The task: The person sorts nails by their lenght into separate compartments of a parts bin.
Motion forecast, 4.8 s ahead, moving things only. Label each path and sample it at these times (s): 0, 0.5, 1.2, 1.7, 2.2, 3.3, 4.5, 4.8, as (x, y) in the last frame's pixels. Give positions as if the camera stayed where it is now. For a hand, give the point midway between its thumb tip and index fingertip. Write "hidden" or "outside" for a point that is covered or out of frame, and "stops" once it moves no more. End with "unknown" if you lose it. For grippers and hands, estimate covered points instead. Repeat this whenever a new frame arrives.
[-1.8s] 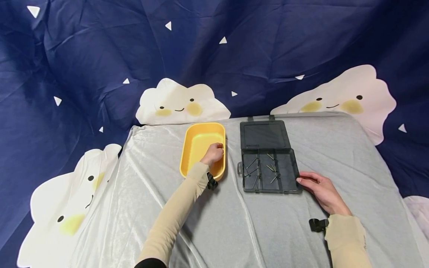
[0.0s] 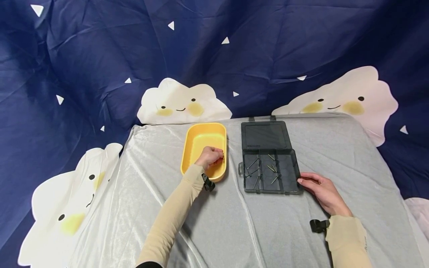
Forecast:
thin metal nail: hidden hidden (221, 153) (227, 151) (242, 151) (269, 167) (271, 174) (271, 174)
left hand: (229, 155) (227, 154) (227, 151) (233, 150) (247, 151) (272, 168) (250, 143) (247, 141)
right hand: (303, 176) (303, 176) (303, 176) (304, 176) (304, 176) (303, 176) (305, 170) (304, 149)

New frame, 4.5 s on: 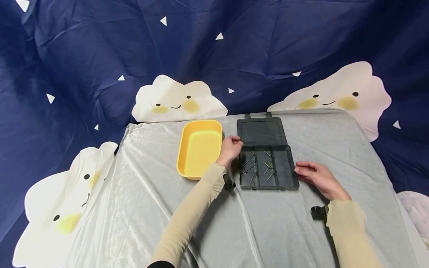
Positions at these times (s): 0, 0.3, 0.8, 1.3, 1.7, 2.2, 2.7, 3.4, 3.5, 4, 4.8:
dark gray parts bin with hinged lid: (265, 153) (265, 153) (265, 152) (266, 152) (266, 152) (266, 151) (266, 150) (267, 151) (267, 152) (267, 162) (267, 164)
left hand: (246, 140) (243, 138) (244, 138) (245, 135) (245, 137) (244, 136) (245, 134) (241, 120) (244, 120) (252, 138) (256, 166)
right hand: (300, 166) (299, 145) (291, 137) (290, 137) (290, 138) (292, 138) (292, 136) (298, 128) (300, 126) (294, 133) (289, 170)

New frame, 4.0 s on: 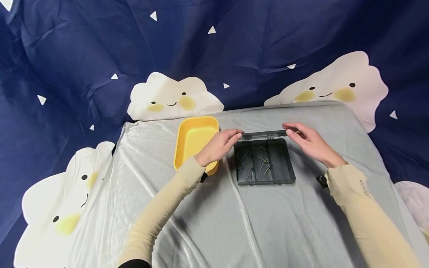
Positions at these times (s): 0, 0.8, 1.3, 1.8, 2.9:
left hand: (247, 133) (252, 161) (251, 174) (258, 179) (259, 177)
right hand: (289, 128) (285, 165) (285, 177) (283, 181) (282, 177)

